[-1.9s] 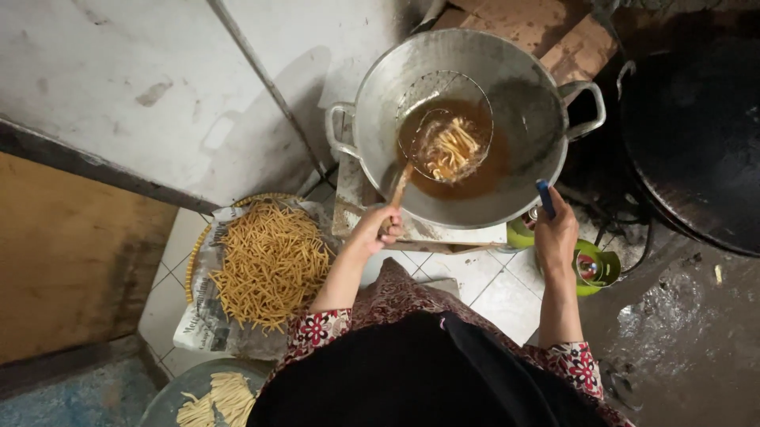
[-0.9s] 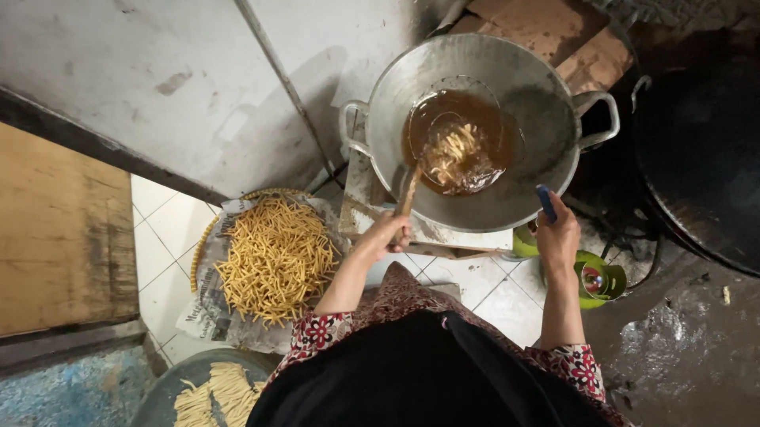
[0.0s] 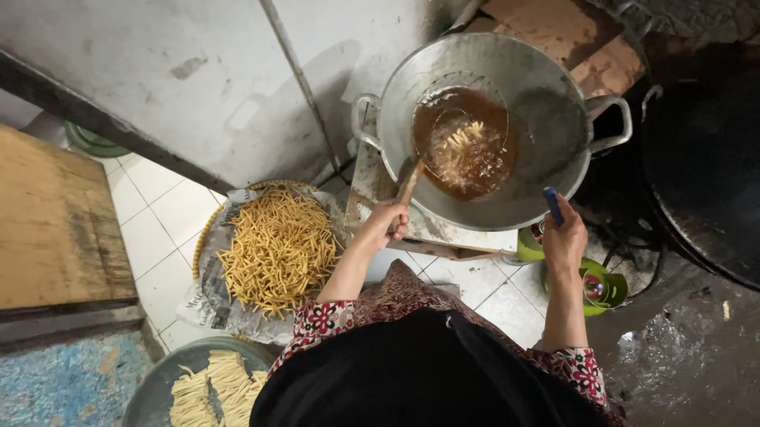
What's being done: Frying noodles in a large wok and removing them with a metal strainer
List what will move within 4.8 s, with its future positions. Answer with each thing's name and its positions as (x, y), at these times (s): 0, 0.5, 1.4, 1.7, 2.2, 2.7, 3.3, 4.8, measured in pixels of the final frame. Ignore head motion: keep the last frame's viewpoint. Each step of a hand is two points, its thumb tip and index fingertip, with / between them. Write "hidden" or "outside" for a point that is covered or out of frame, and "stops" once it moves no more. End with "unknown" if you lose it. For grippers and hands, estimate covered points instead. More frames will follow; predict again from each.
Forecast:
large wire strainer with wooden handle: (439, 145) (439, 139) (441, 138) (440, 133) (442, 127) (438, 126) (439, 120) (439, 120)
left hand: (409, 213)/(406, 216) (418, 220)/(415, 226) (409, 214)/(402, 208) (408, 215)/(395, 203) (409, 208)/(406, 203) (405, 215)/(403, 206) (408, 207)/(406, 200) (403, 207)/(402, 199)

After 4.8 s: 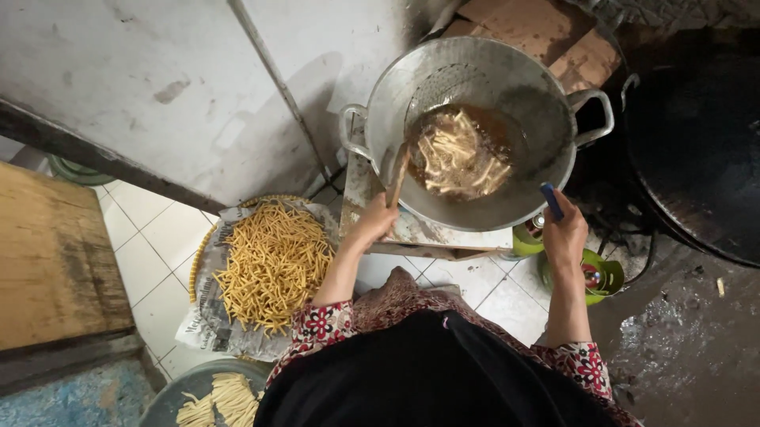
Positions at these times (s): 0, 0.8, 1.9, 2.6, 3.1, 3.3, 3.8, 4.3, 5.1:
large wire strainer with wooden handle: (425, 126) (421, 124) (425, 111) (437, 111) (427, 103) (427, 105) (426, 108) (432, 107) (401, 83)
small skimmer with blue handle: (541, 178) (538, 180) (538, 179) (542, 180) (543, 178) (551, 179) (575, 176) (543, 120) (519, 181)
left hand: (397, 214)/(395, 206) (391, 191)/(393, 189) (391, 192)/(387, 182) (396, 201)/(380, 186) (393, 198)/(380, 192) (392, 207)/(383, 197) (383, 213)/(373, 204) (374, 223)/(366, 205) (374, 210)/(363, 200)
right hand: (547, 209)/(553, 191) (541, 213)/(549, 192) (540, 211)/(546, 191) (541, 215)/(550, 194) (547, 212)/(555, 193) (553, 215)/(563, 193) (583, 219)/(591, 195) (557, 169)/(565, 141) (538, 219)/(538, 198)

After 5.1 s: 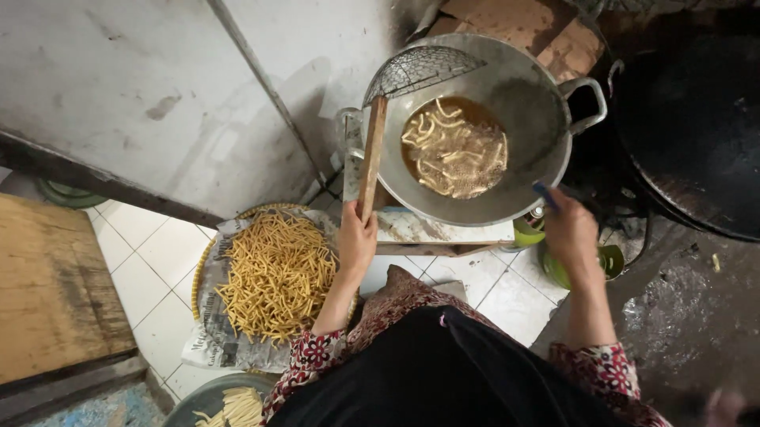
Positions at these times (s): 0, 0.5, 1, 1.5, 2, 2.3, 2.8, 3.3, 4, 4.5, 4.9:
small skimmer with blue handle: (520, 176) (503, 162) (497, 165) (496, 158) (483, 152) (493, 144) (481, 153) (484, 144) (483, 143) (488, 139) (502, 185)
left hand: (378, 215)/(366, 206) (385, 214)/(373, 206) (390, 208)/(373, 199) (394, 207)/(379, 198) (393, 204)/(378, 195) (390, 202)/(374, 194) (395, 202)/(379, 194) (397, 203)/(379, 195) (398, 202)/(382, 195) (391, 200)/(376, 194) (394, 195)/(383, 192)
right hand: (542, 212)/(540, 191) (523, 205)/(524, 178) (534, 207)/(517, 180) (534, 198)/(525, 170) (506, 188)/(502, 164) (509, 178)/(511, 152) (509, 186)/(499, 165) (503, 179)/(500, 160) (497, 182)/(500, 153) (523, 170)/(509, 148) (547, 210)/(532, 191)

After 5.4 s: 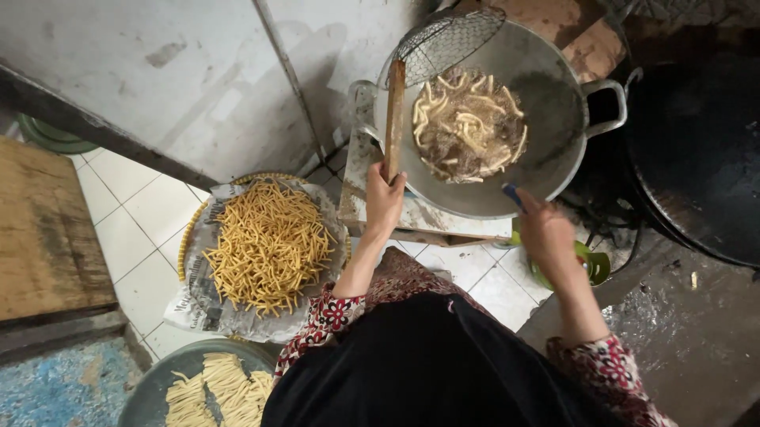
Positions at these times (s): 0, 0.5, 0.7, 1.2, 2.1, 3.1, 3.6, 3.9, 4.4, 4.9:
small skimmer with blue handle: (495, 173) (507, 157) (513, 155) (489, 165) (503, 153) (510, 147) (565, 124) (504, 160) (494, 165) (494, 160)
right hand: (521, 219)/(518, 193) (525, 205)/(521, 178) (535, 202)/(531, 176) (519, 208)/(509, 185) (533, 199)/(527, 169) (527, 186)/(531, 162) (573, 171)/(583, 150) (530, 177)/(534, 167) (519, 212)/(519, 185) (512, 208)/(513, 182)

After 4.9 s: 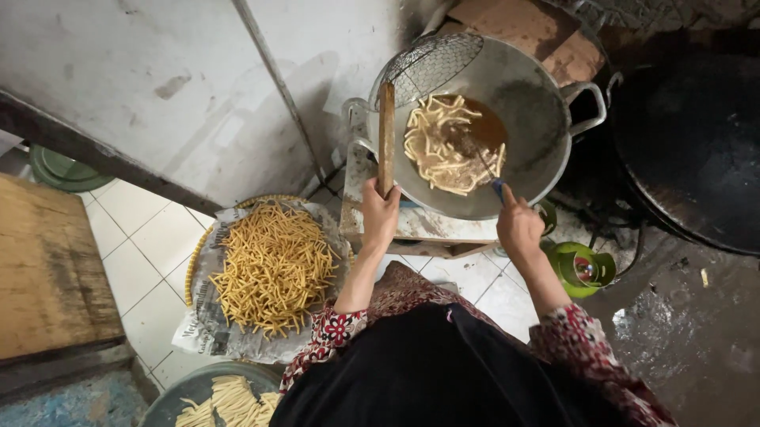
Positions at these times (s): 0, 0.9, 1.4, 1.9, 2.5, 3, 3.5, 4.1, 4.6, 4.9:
small skimmer with blue handle: (486, 166) (499, 153) (501, 148) (496, 165) (492, 165) (498, 163) (517, 176) (503, 159) (505, 159) (491, 161)
right hand: (507, 210)/(506, 186) (517, 187)/(519, 166) (525, 184)/(524, 160) (523, 204)/(516, 183) (515, 208)/(513, 184) (524, 208)/(523, 185) (548, 211)/(543, 187) (535, 198)/(527, 171) (537, 198)/(529, 173) (519, 195)/(509, 173)

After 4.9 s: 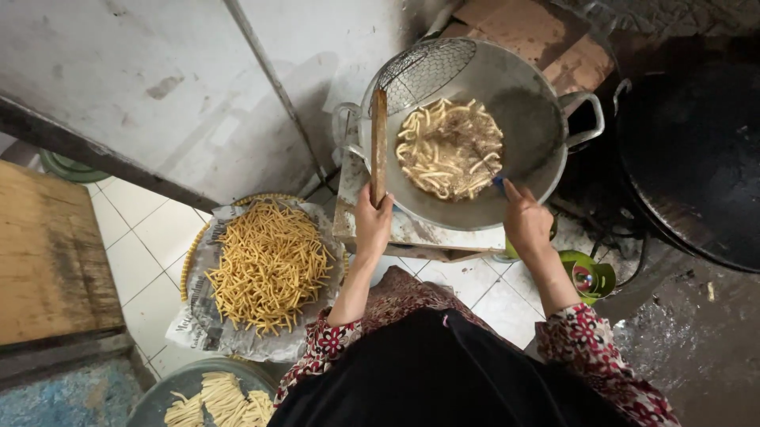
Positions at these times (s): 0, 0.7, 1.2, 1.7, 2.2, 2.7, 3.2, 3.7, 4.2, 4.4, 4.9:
large wire strainer with wooden handle: (395, 81) (396, 80) (380, 71) (386, 81) (395, 81) (385, 77) (386, 78) (380, 72) (382, 70) (384, 74) (385, 76)
small skimmer with blue handle: (484, 170) (474, 165) (473, 147) (492, 137) (530, 166) (526, 149) (467, 176) (456, 184) (473, 191) (479, 191) (482, 178)
batch of pale noodle sticks: (449, 148) (455, 147) (446, 150) (451, 152) (450, 150) (445, 149) (434, 147) (430, 155) (433, 151) (441, 150) (447, 148)
right hand: (512, 206)/(503, 183) (494, 201)/(493, 180) (491, 184)/(494, 162) (527, 173)/(516, 145) (548, 186)/(552, 184) (542, 181)/(550, 163) (490, 191)/(486, 197) (470, 235)/(475, 210) (491, 238)/(494, 213) (496, 243)/(500, 218) (492, 218)/(498, 195)

